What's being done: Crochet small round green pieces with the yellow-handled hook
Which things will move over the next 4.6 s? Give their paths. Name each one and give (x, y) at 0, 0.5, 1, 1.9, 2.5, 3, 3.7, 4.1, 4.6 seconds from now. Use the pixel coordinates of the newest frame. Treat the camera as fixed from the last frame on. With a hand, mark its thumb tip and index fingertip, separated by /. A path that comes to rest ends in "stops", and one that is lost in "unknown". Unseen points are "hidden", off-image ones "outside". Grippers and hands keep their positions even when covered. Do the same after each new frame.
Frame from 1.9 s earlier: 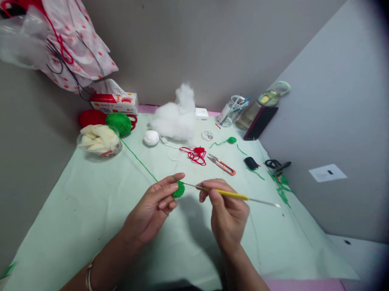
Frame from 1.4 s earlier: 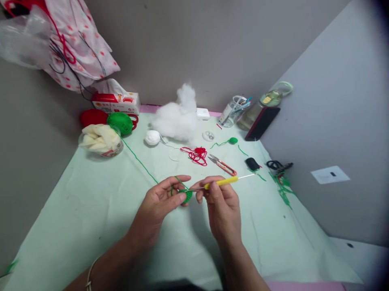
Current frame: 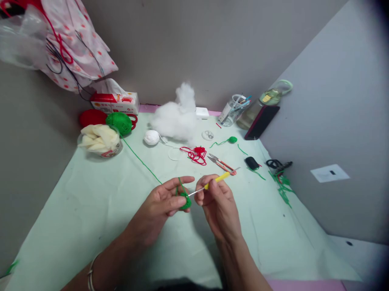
yellow-handled crochet hook: (218, 179) (207, 188) (222, 229) (224, 227) (227, 184) (230, 185) (232, 177) (239, 166) (249, 185)
small round green crochet piece with working yarn: (185, 202) (179, 203) (182, 261) (134, 223) (178, 195) (189, 181) (197, 182) (191, 178) (188, 178)
left hand: (189, 197)/(193, 179) (187, 185)/(192, 182) (192, 224)/(200, 217) (163, 176)/(163, 172) (188, 175)/(193, 153) (196, 174)/(192, 148) (199, 176)/(200, 158) (196, 175)/(196, 157) (193, 175)/(193, 158)
right hand: (209, 180)/(200, 187) (193, 188)/(184, 187) (177, 226)/(165, 230) (314, 207)/(295, 199) (217, 178)/(196, 174) (204, 176)/(194, 174) (210, 169)/(200, 168) (227, 162)/(213, 169) (222, 179)/(208, 175)

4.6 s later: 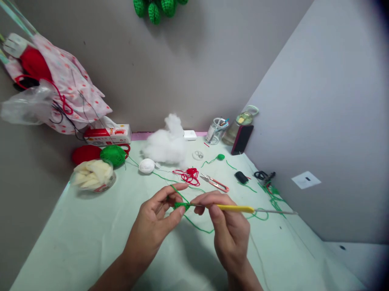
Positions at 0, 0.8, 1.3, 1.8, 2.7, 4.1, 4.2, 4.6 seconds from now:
yellow-handled crochet hook: (233, 209) (199, 246) (219, 222) (220, 203) (211, 235) (224, 196) (222, 193) (230, 209)
right hand: (211, 205)/(198, 204) (192, 214)/(179, 208) (193, 206)/(183, 202) (201, 197)/(193, 198) (191, 212)/(179, 208) (208, 194)/(198, 197) (210, 191)/(200, 196) (208, 204)/(195, 202)

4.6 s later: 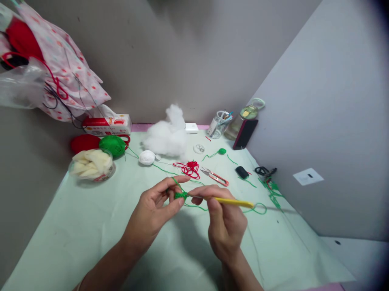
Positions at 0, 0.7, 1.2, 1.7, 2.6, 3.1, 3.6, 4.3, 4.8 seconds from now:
yellow-handled crochet hook: (232, 202) (223, 211) (220, 198) (228, 188) (228, 198) (223, 182) (227, 186) (231, 192) (235, 203)
small round green crochet piece with working yarn: (181, 196) (187, 199) (187, 202) (184, 198) (186, 200) (182, 202) (186, 201) (186, 200) (180, 196)
left hand: (187, 195)/(187, 177) (189, 192)/(186, 172) (188, 195)/(192, 178) (189, 198)/(189, 177) (189, 192)/(192, 176) (186, 197)/(194, 180) (186, 193)/(188, 177) (187, 193)/(191, 176) (183, 187)/(187, 177)
right hand: (209, 197)/(196, 194) (193, 197)/(184, 193) (202, 190)/(193, 191) (212, 187)/(201, 190) (209, 193)/(198, 193) (216, 182)/(205, 189) (213, 185)/(202, 190) (211, 191)/(200, 192) (207, 194)/(198, 191)

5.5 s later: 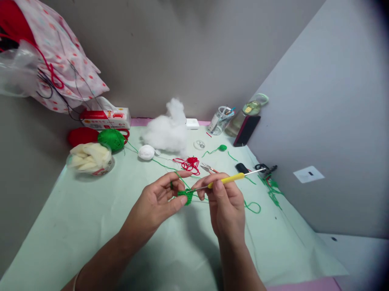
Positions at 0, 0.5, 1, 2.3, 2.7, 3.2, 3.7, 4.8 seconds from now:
yellow-handled crochet hook: (227, 179) (232, 199) (219, 223) (223, 183) (223, 179) (203, 236) (217, 209) (226, 182)
left hand: (190, 195)/(190, 173) (185, 191)/(188, 173) (185, 189)/(190, 170) (190, 193)/(193, 175) (187, 195)/(190, 174) (189, 191)/(191, 170) (187, 187)/(188, 169) (188, 196)/(191, 178)
right hand: (216, 179)/(204, 184) (206, 194)/(193, 194) (195, 199)/(186, 193) (210, 181)/(200, 183) (214, 178)/(203, 185) (191, 199)/(180, 194) (192, 194)/(183, 189) (212, 183)/(200, 187)

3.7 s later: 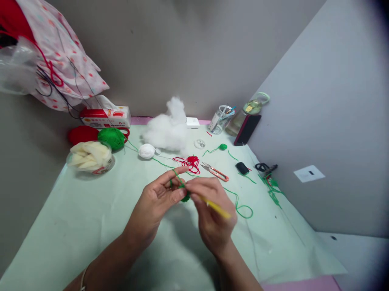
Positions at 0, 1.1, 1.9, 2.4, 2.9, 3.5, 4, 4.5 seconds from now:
yellow-handled crochet hook: (216, 208) (226, 181) (228, 184) (221, 179) (226, 186) (230, 202) (225, 185) (234, 189)
small round green crochet piece with working yarn: (185, 195) (185, 195) (183, 197) (177, 202) (189, 197) (179, 191) (183, 195) (178, 190)
left hand: (187, 186)/(188, 168) (188, 195)/(191, 177) (184, 189)/(190, 172) (183, 198)/(197, 178) (189, 195)/(191, 171) (185, 191)/(186, 168) (186, 185)/(189, 169) (182, 182)/(187, 171)
right hand: (192, 192)/(183, 188) (211, 181)/(200, 186) (216, 183)/(203, 186) (214, 177)/(204, 186) (210, 182)/(201, 183) (205, 193)/(193, 189) (209, 184)/(199, 184) (210, 185)/(200, 183)

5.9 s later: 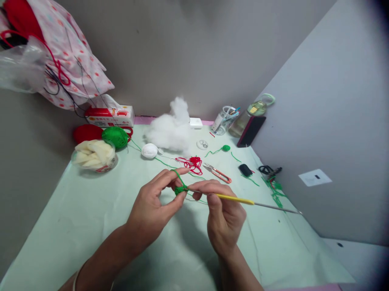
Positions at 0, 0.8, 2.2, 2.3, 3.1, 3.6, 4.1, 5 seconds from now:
yellow-handled crochet hook: (234, 199) (226, 181) (228, 180) (228, 182) (205, 243) (230, 190) (225, 181) (228, 182)
small round green crochet piece with working yarn: (181, 190) (185, 191) (185, 193) (185, 192) (189, 191) (189, 194) (189, 200) (188, 193)
left hand: (184, 190)/(190, 170) (188, 191)/(188, 167) (185, 187)/(188, 169) (185, 188)/(188, 169) (192, 190)/(191, 170) (191, 191)/(191, 168) (192, 194)/(196, 173) (188, 188)/(185, 163)
right hand: (211, 191)/(198, 190) (217, 177)/(207, 182) (218, 177)/(207, 181) (217, 179)/(207, 183) (188, 204)/(185, 195) (213, 186)/(204, 187) (218, 179)/(207, 185) (213, 180)/(206, 183)

